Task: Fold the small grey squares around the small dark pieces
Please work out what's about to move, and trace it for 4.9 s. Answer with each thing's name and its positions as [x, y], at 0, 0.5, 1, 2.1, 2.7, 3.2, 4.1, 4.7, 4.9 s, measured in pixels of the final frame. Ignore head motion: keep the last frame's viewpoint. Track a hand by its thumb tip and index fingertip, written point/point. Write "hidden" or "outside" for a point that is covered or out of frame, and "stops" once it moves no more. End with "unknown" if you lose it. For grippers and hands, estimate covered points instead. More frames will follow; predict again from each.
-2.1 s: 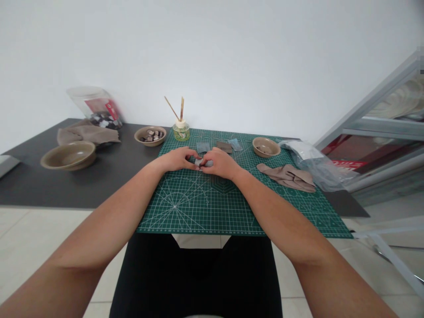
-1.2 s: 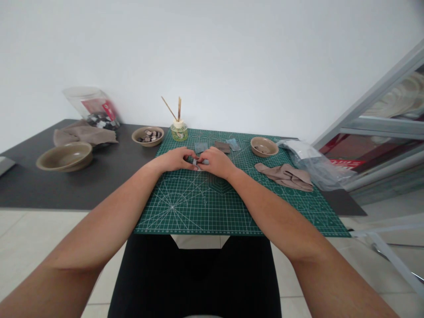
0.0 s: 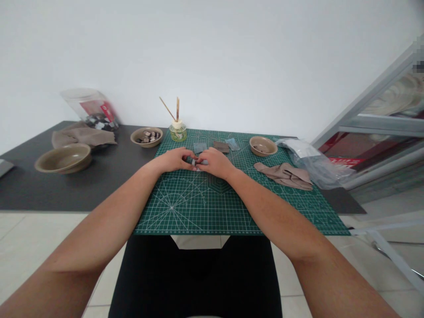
left hand: [197, 170]/[195, 163] [197, 170]/[196, 161] [197, 170]/[196, 161] [197, 170]/[194, 164] [196, 171]/[194, 163] [196, 171]/[194, 164] [196, 168]/[196, 160] [192, 151]/[187, 147] [190, 147]/[187, 144]
right hand: [197, 167]/[198, 166] [200, 165]/[201, 165] [201, 168]/[202, 167] [193, 168]/[195, 167] [193, 168]/[195, 167] [193, 167]/[194, 167] [200, 169]/[202, 159] [201, 161]/[203, 156] [202, 160]/[203, 159]

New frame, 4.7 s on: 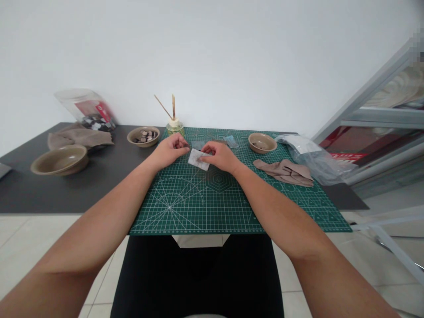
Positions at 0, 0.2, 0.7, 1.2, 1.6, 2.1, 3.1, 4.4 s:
small grey square sheet: [199, 159] [202, 159] [204, 153] [207, 147] [199, 152] [198, 151] hidden [195, 150]
right hand: [199, 159]/[201, 154] [200, 158]/[202, 158] [201, 155]/[202, 154] [204, 147]/[198, 144] [197, 154]/[186, 147] [198, 152]/[189, 142] [196, 152]/[188, 141] [197, 152]/[190, 145]

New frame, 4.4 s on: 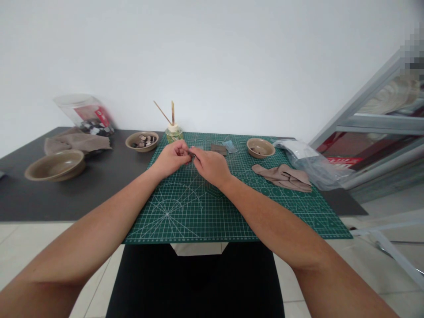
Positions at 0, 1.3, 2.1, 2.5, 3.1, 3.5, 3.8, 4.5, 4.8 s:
small grey square sheet: [193, 155] [193, 155] [199, 153] stops
right hand: [196, 158]/[189, 151] [196, 158]/[188, 148] [198, 154]/[190, 151] [197, 154]/[193, 151] [198, 155]/[193, 152] [195, 158]/[194, 154] stops

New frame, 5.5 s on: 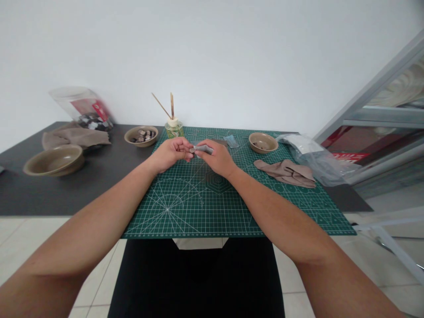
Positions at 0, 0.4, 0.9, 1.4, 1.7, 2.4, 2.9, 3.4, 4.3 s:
left hand: [194, 159]/[191, 150] [194, 158]/[190, 150] [194, 158]/[190, 150] [194, 159]/[190, 151] [195, 160]/[189, 150] [196, 154]/[191, 148] [197, 154]/[190, 150] [193, 152]/[186, 150] [194, 150]/[186, 148]
right hand: [195, 152]/[194, 150] [194, 151]/[194, 150] [193, 151]/[194, 151] [194, 151]/[195, 152] [194, 151]/[196, 151] [199, 147]/[196, 147] [194, 152]/[185, 148] [196, 153]/[185, 143] [198, 151]/[188, 142]

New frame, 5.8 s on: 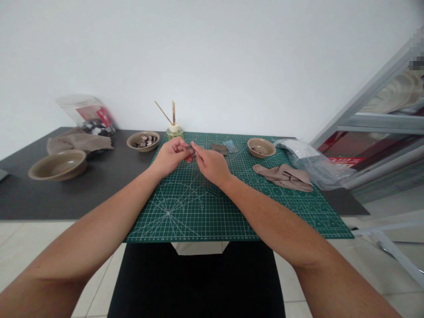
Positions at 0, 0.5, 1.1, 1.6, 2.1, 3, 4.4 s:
small grey square sheet: [195, 152] [194, 153] [194, 152] [194, 153] [196, 154] [201, 169] [198, 169]
small dark piece: [191, 150] [189, 148] [190, 147] [190, 150] [191, 150] [195, 152] [202, 166]
left hand: [193, 153]/[186, 149] [191, 151]/[183, 145] [192, 151]/[185, 145] [195, 154]/[189, 154] [194, 151]/[190, 152] [194, 156]/[190, 154] [198, 174]/[199, 168]
right hand: [197, 155]/[190, 143] [197, 156]/[190, 144] [197, 154]/[191, 143] [197, 155]/[191, 145] [199, 155]/[192, 145] [197, 160]/[193, 152] [202, 171]/[203, 168]

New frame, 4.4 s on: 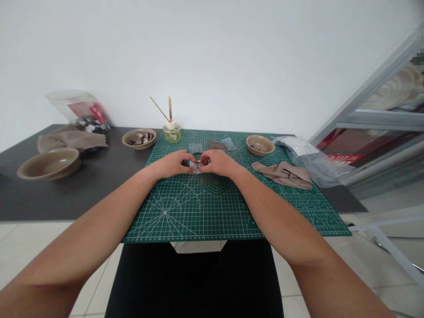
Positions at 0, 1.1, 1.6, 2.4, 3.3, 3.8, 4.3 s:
right hand: [200, 169]/[201, 166] [196, 170]/[198, 166] [197, 169]/[199, 166] [208, 152]/[207, 147] [201, 156]/[199, 149] [198, 159]/[193, 153] [196, 174]/[195, 165]

